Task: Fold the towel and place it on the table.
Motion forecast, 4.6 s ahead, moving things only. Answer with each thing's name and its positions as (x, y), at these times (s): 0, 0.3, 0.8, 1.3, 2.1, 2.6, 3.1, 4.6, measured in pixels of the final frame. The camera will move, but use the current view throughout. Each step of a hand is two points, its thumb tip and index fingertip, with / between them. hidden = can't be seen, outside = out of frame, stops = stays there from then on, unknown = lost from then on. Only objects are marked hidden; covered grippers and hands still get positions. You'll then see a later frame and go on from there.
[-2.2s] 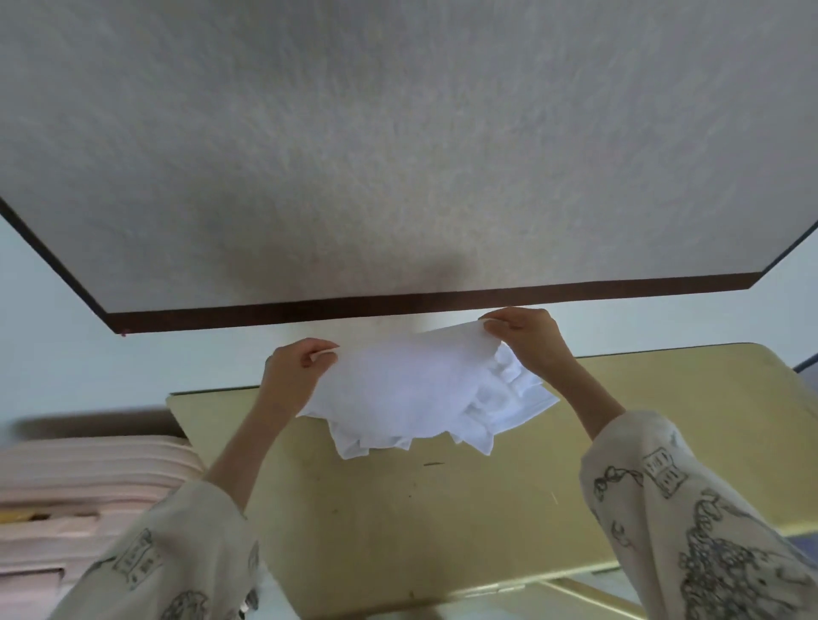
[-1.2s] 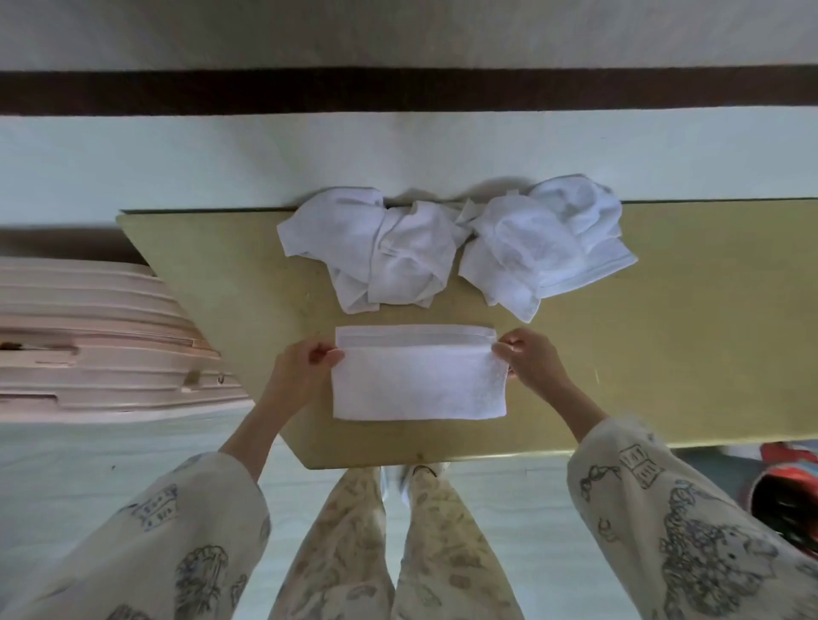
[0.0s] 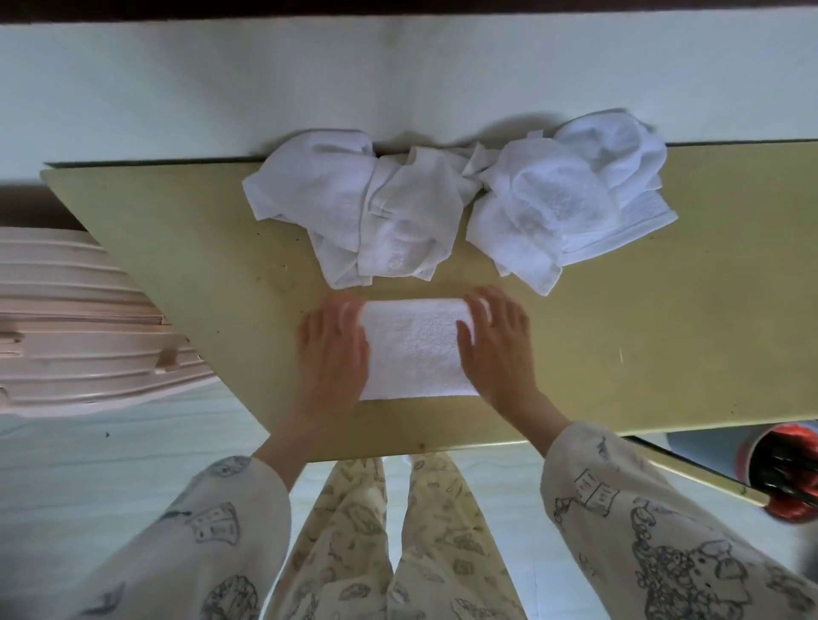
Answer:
small white towel: (414, 348) (418, 348) (416, 347) (415, 350) (417, 351) (470, 352) (464, 346) (473, 346)
left hand: (356, 328)/(356, 305) (393, 352)/(393, 312) (390, 343)/(393, 307) (327, 347)/(308, 349) (343, 346)/(338, 345) (474, 335)/(464, 325) (498, 352)/(494, 335) (468, 386)/(477, 357)
right hand: (462, 318)/(469, 295) (450, 344)/(455, 308) (441, 345)/(455, 304) (400, 348)/(405, 311) (395, 353)/(402, 310) (523, 351)/(508, 341) (518, 354)/(501, 349) (516, 374)/(513, 354)

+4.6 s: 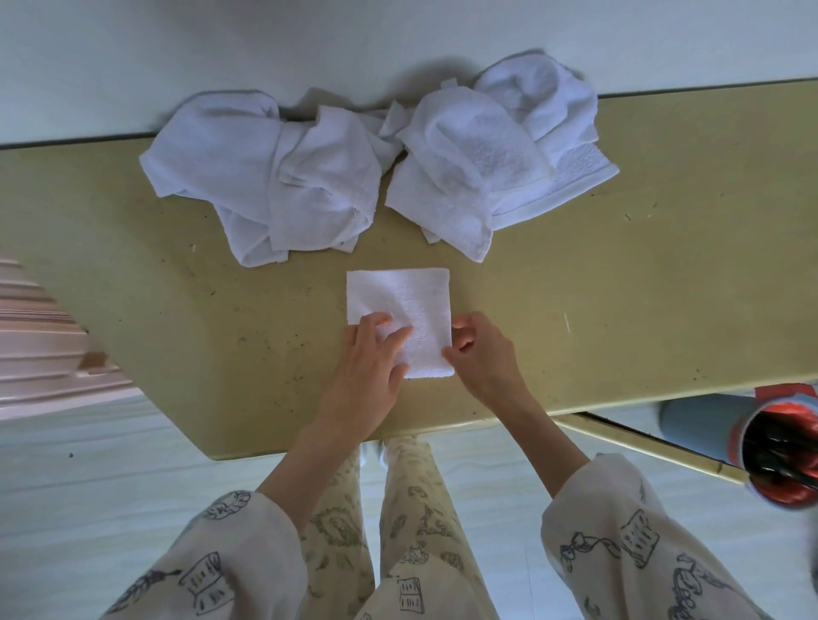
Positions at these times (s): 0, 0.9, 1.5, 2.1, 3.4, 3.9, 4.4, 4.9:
small white towel: (403, 320) (393, 323) (394, 357) (364, 384) hidden hidden hidden hidden
left hand: (400, 364)/(407, 331) (387, 362)/(368, 290) (350, 346)/(358, 332) (328, 366)/(322, 355) unknown
right hand: (451, 348)/(448, 327) (402, 327)/(414, 283) (412, 318)/(436, 300) (373, 353)/(391, 356) unknown

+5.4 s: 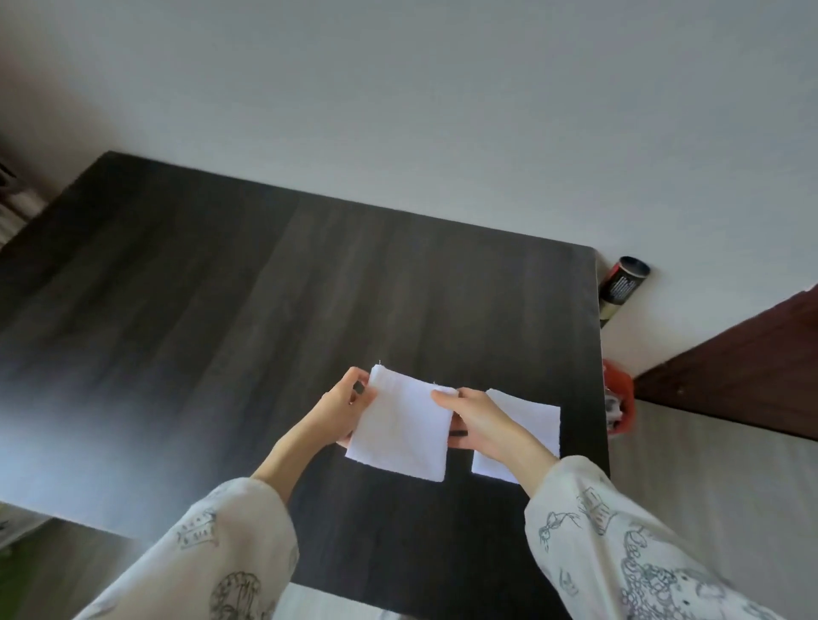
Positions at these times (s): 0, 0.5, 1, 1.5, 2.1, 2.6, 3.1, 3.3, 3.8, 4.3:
left hand: (373, 385)/(371, 389) (377, 382)/(380, 381) (373, 391)/(373, 387) (370, 388)/(370, 378) outside outside unknown
right hand: (432, 393)/(433, 397) (434, 385)/(436, 389) (441, 395)/(440, 393) (472, 396)/(467, 391) outside unknown

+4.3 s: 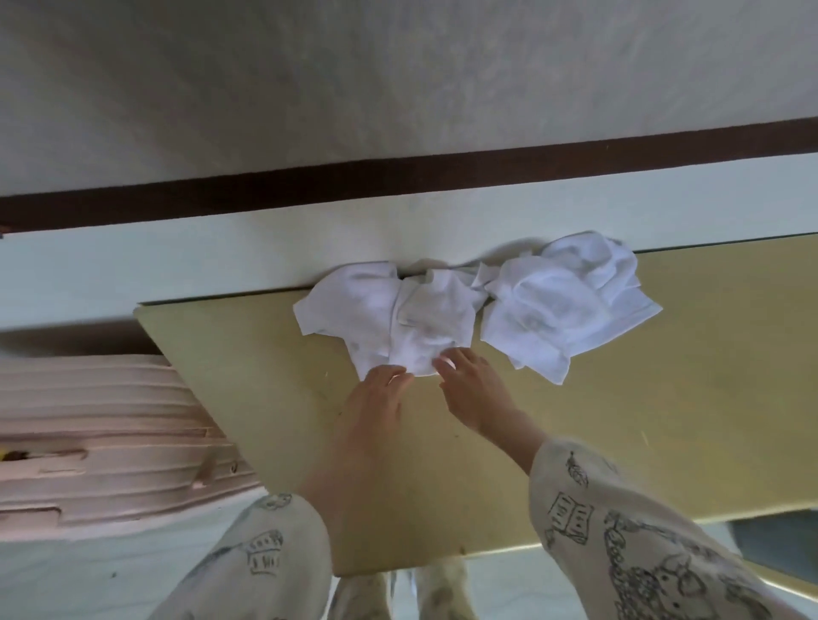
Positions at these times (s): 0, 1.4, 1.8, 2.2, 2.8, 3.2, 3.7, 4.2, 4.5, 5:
small white towel: (432, 322) (512, 331) (517, 434) (485, 492) (451, 422) stops
left hand: (394, 394)/(408, 368) (401, 217)/(376, 235) (359, 360)/(379, 349) (356, 434)/(353, 432) (366, 439)/(368, 438) (371, 459)/(370, 461) (368, 465)/(368, 469) (372, 466)/(366, 463) (375, 469)/(357, 463) (435, 464)/(433, 464)
right hand: (454, 404)/(442, 379) (643, 324)/(695, 336) (670, 404)/(739, 426) (606, 447)/(625, 452) (533, 423)/(526, 416) (534, 445)/(537, 434) (538, 462)/(534, 461) (544, 462)/(541, 461) (544, 463)/(552, 450) (499, 458)/(500, 461)

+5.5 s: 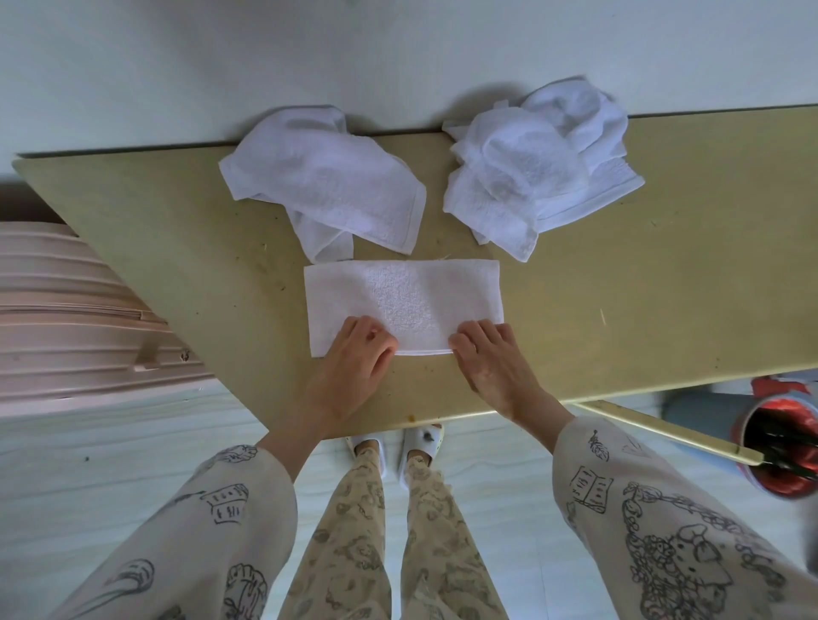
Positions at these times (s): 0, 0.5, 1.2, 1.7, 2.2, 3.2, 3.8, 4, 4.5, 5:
small white towel: (404, 307) (405, 309) (410, 315) (412, 317) (396, 331) (395, 358) (390, 354) (390, 356) (408, 329) (410, 337)
left hand: (389, 349)/(387, 351) (381, 360)/(390, 357) (404, 318)/(411, 290) (403, 325)/(389, 278) (381, 344)/(354, 308) (368, 283)/(355, 271) (334, 261)/(335, 263) (360, 338)/(371, 330) (403, 413)/(409, 379) (405, 429)/(414, 401)
right hand: (471, 351)/(461, 346) (498, 357)/(476, 350) (434, 302)/(436, 279) (445, 307)/(465, 268) (504, 325)/(501, 318) (443, 274)/(441, 273) (429, 306)/(422, 294) (421, 364)/(403, 344) (468, 364)/(448, 337) (462, 426)/(455, 383)

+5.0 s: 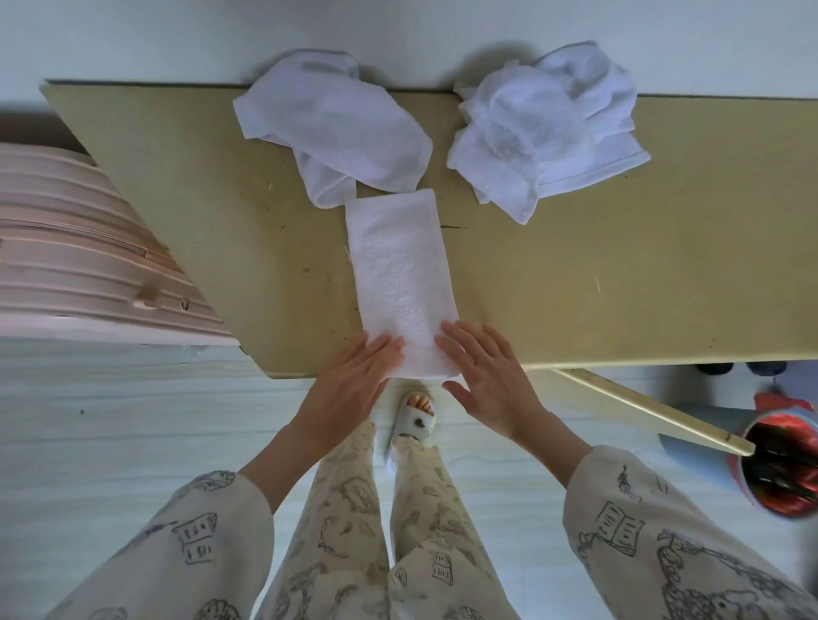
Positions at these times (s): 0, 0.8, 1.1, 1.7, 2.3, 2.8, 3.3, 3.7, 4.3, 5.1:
small white towel: (403, 284) (398, 262) (394, 252) (396, 245) (403, 275) (403, 271) (403, 276) (404, 274) (405, 289) (288, 270)
left hand: (389, 372)/(400, 346) (358, 298)/(373, 290) (350, 221)/(344, 226) (351, 198)/(343, 205) (357, 228)/(348, 239) (354, 220)/(335, 221) (392, 287)/(376, 246) (391, 277)/(376, 247) (390, 266)/(368, 246) (301, 238)/(302, 235)
right hand: (447, 379)/(443, 336) (448, 307)/(451, 314) (425, 225)/(436, 243) (423, 197)/(431, 213) (431, 221)/(439, 238) (426, 219)/(454, 218) (415, 276)/(422, 239) (420, 271)/(424, 247) (421, 267)/(455, 259) (332, 258)/(358, 262)

